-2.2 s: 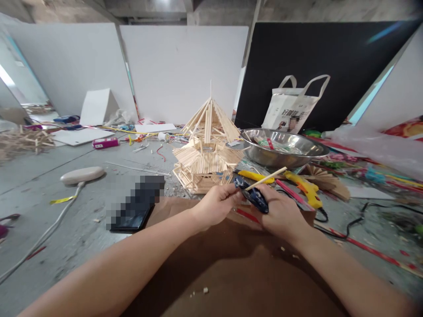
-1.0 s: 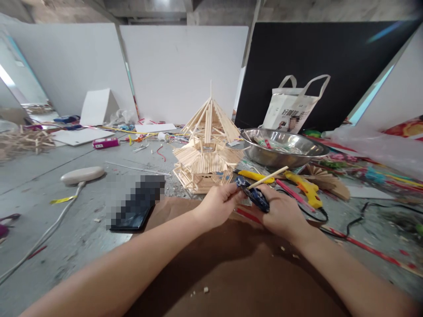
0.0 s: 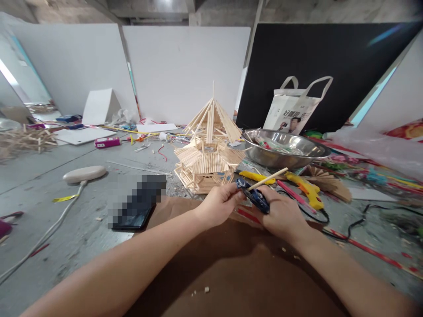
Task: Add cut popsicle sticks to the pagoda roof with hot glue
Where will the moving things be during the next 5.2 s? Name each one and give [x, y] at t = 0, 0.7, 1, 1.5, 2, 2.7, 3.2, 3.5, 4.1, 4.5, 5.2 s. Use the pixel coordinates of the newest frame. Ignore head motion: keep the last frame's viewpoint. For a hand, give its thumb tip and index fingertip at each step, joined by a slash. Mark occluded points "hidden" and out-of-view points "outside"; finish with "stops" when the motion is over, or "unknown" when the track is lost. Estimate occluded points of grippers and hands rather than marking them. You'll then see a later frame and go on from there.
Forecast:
blue-handled cutters: [258, 199] [266, 189] [265, 195] [274, 202] stops
thin wooden stick: [264, 180] [260, 179] [260, 186] [247, 190] [242, 200] [242, 198] [244, 203] [246, 212] [243, 199] [252, 188] [211, 137]
left hand: [246, 193]/[251, 197] [244, 189]/[243, 200] [243, 194]/[241, 202] [238, 194]/[233, 202] [239, 201]/[233, 207] [237, 203]/[232, 208] [241, 207]/[236, 214] [246, 213]/[243, 217] [239, 200]/[236, 203] [242, 193]/[240, 202] [213, 152]/[213, 152]
right hand: [256, 205]/[252, 195] [263, 193]/[263, 179] [258, 200]/[266, 191] [259, 194]/[256, 186] [248, 201]/[248, 201] [247, 202]/[252, 206] [249, 208]/[253, 213] [259, 191]/[254, 188] [249, 200]/[242, 181] [258, 186]/[256, 187] [239, 212]/[233, 211]

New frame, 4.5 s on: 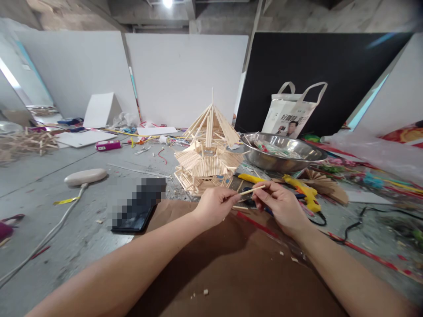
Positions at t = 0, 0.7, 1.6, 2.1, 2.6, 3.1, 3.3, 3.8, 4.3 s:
thin wooden stick: [250, 191] [210, 141] [209, 133] stops
left hand: [240, 195]/[239, 205] [212, 156]/[212, 156] [203, 142]/[206, 149] [204, 143]/[205, 148] stops
right hand: [255, 189]/[254, 190] [237, 215]/[231, 213] [235, 217]/[231, 220] stops

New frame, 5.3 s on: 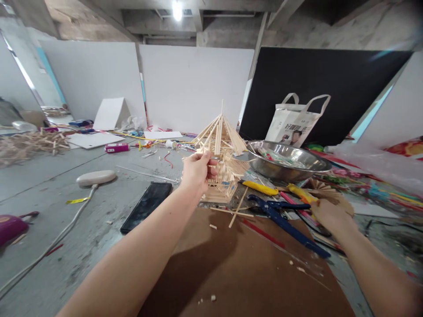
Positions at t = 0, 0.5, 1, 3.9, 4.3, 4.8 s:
yellow hot glue gun: [307, 195] [313, 188] [322, 178] [241, 137] [240, 135] [238, 131]
thin wooden stick: [211, 144] [213, 145] [206, 135] [206, 139] stops

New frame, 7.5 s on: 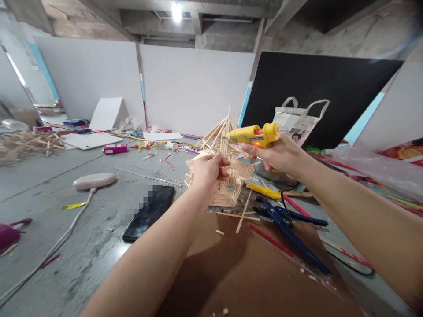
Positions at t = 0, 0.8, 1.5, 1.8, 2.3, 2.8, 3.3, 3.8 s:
yellow hot glue gun: [257, 136] [255, 136] [256, 143] [257, 143] [257, 146] [277, 144] [297, 174] [293, 187]
left hand: [221, 153]/[224, 158] [220, 152]/[222, 157] [220, 153]/[222, 157] [221, 156]/[224, 158] [221, 156]/[226, 158] [221, 155]/[229, 159] [282, 205]/[282, 220] [271, 248]/[261, 250]
right hand: [243, 146]/[249, 153] [242, 147]/[246, 153] [243, 154]/[252, 164] [243, 155]/[249, 162] [244, 157]/[247, 160] [258, 157]/[260, 160] [283, 180]/[284, 186] [282, 191]/[289, 196]

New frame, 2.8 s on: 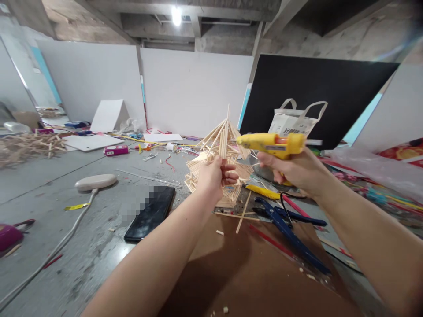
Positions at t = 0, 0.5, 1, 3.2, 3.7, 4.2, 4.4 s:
yellow hot glue gun: [274, 145] [295, 175] [292, 187] hidden [329, 211] stops
thin wooden stick: [236, 217] [236, 217] [236, 217] [247, 208] [249, 179] [220, 149] [221, 147]
left hand: [221, 156]/[229, 160] [281, 205]/[280, 219] [271, 248]/[261, 249] [229, 216]/[232, 217] [244, 194]/[245, 204] [219, 161]/[222, 163] [222, 161]/[225, 164]
right hand: [256, 158]/[259, 161] [282, 181]/[283, 186] [281, 191]/[289, 196] unknown

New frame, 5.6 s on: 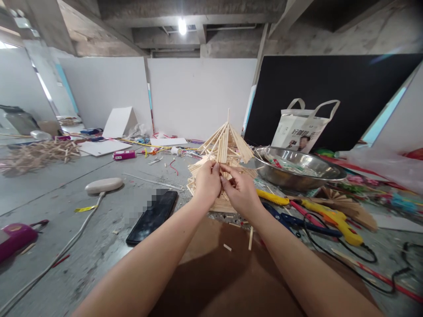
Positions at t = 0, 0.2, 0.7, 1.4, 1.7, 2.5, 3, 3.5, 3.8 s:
blue-handled cutters: [290, 221] [290, 221] [290, 221] [290, 221] [290, 221] [290, 221] [290, 221] [289, 225] [299, 209]
thin wooden stick: [219, 150] [219, 150] [220, 150] [219, 150] [220, 150] [220, 150] [236, 148] [274, 172] [254, 194]
left hand: [220, 164]/[223, 170] [221, 165]/[223, 170] [221, 165]/[223, 171] [221, 163]/[223, 172] [221, 163]/[223, 173] [221, 164]/[224, 172] [236, 164]/[240, 173] [261, 188]/[263, 200] [247, 206]/[248, 218]
right hand: [222, 178]/[218, 165] [221, 178]/[216, 163] [221, 180]/[216, 164] [220, 181]/[215, 164] [220, 181]/[215, 163] [222, 181]/[219, 165] [270, 194]/[272, 202] [289, 230]/[295, 233] [299, 219]/[301, 207]

